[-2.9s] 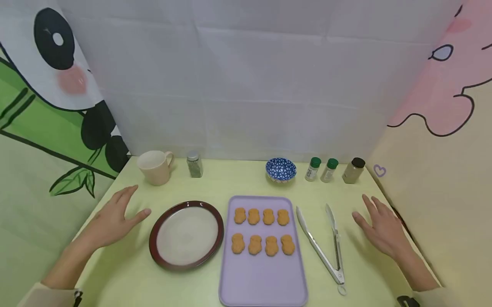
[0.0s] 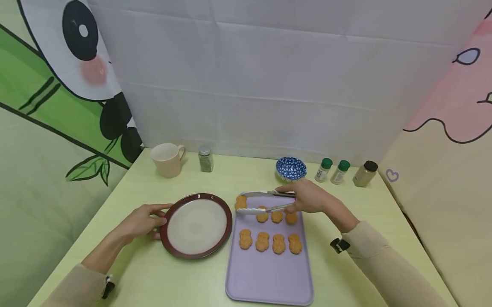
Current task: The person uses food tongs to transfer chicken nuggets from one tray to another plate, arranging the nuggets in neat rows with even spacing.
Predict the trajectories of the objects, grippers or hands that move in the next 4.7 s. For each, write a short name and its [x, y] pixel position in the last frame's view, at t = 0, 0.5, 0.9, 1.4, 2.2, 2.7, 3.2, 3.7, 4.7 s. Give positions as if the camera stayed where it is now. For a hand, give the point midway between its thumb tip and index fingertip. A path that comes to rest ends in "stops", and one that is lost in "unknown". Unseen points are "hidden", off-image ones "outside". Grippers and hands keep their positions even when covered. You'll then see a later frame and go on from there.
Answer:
metal food tongs: [280, 201] [227, 201] [222, 203] [235, 197] [304, 203] [301, 201] [246, 195] [235, 200] [319, 201]
golden chicken nugget: [241, 203] [192, 204] [189, 205] stops
golden chicken nugget: [262, 216] [262, 216] [262, 216] [262, 216] [262, 216] [263, 206] [211, 199] [201, 205] [201, 206]
right hand: [270, 202] [222, 199] [215, 201] [229, 196] [295, 202] [292, 199] [241, 194] [228, 197] [309, 200]

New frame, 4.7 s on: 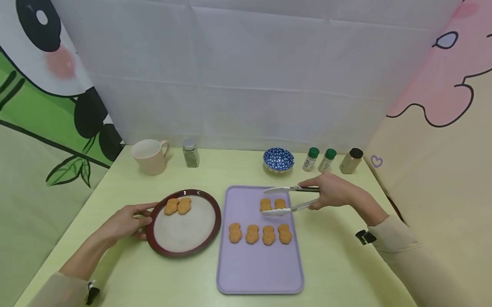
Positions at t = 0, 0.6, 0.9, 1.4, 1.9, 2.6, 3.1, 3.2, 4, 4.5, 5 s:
metal food tongs: [305, 197] [304, 199] [295, 192] [238, 193] [228, 196] [290, 189] [319, 200] [319, 201] [285, 189] [243, 195] [243, 197]
golden chicken nugget: [265, 206] [266, 204] [255, 196] [203, 201] [197, 205] stops
golden chicken nugget: [281, 205] [281, 205] [281, 205] [281, 205] [281, 205] [281, 205] [281, 205] [281, 205] [245, 196] [209, 203] [209, 205]
right hand: [296, 196] [296, 198] [285, 192] [232, 192] [223, 195] [280, 190] [311, 200] [311, 200] [276, 190] [236, 194] [236, 196]

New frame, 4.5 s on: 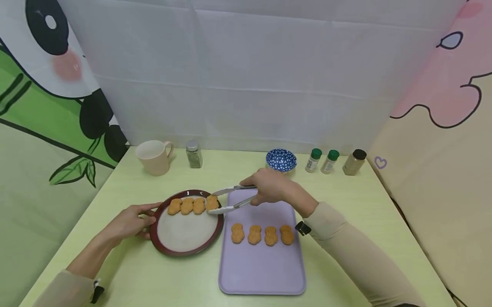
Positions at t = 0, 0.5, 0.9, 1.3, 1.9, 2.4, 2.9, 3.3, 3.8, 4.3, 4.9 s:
metal food tongs: [246, 195] [246, 198] [274, 204] [277, 223] [267, 216] [209, 215] [202, 217] [215, 210] [292, 218] [296, 227] [257, 212]
golden chicken nugget: [238, 233] [238, 233] [238, 233] [238, 233] [225, 223] [168, 225] [164, 226] stops
golden chicken nugget: [254, 235] [254, 235] [254, 235] [254, 235] [254, 235] [254, 235] [254, 235] [254, 235] [254, 235] [255, 233] [214, 216]
right hand: [239, 194] [238, 197] [263, 205] [268, 222] [258, 216] [200, 213] [193, 217] [210, 209] [282, 217] [287, 227] [247, 213]

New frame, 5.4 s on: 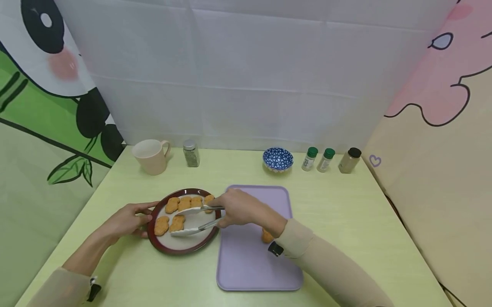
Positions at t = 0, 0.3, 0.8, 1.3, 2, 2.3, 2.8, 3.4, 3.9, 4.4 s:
metal food tongs: [213, 217] [212, 217] [256, 209] [309, 224] [291, 211] [246, 208] [225, 215] [237, 213] [321, 219] [324, 225]
golden chicken nugget: [267, 236] [267, 236] [267, 236] [267, 236] [247, 216] [205, 217] [190, 224] stops
right hand: [207, 216] [205, 216] [248, 209] [300, 222] [282, 212] [238, 209] [219, 213] [231, 213] [311, 218] [315, 224]

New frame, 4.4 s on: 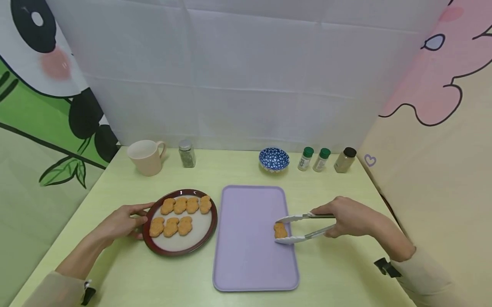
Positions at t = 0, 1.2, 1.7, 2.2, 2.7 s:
metal food tongs: [320, 224] [234, 216] [234, 217] [278, 197] [326, 210]
golden chicken nugget: [281, 231] [199, 223] stops
right hand: [311, 224] [225, 216] [226, 217] [270, 198] [317, 209]

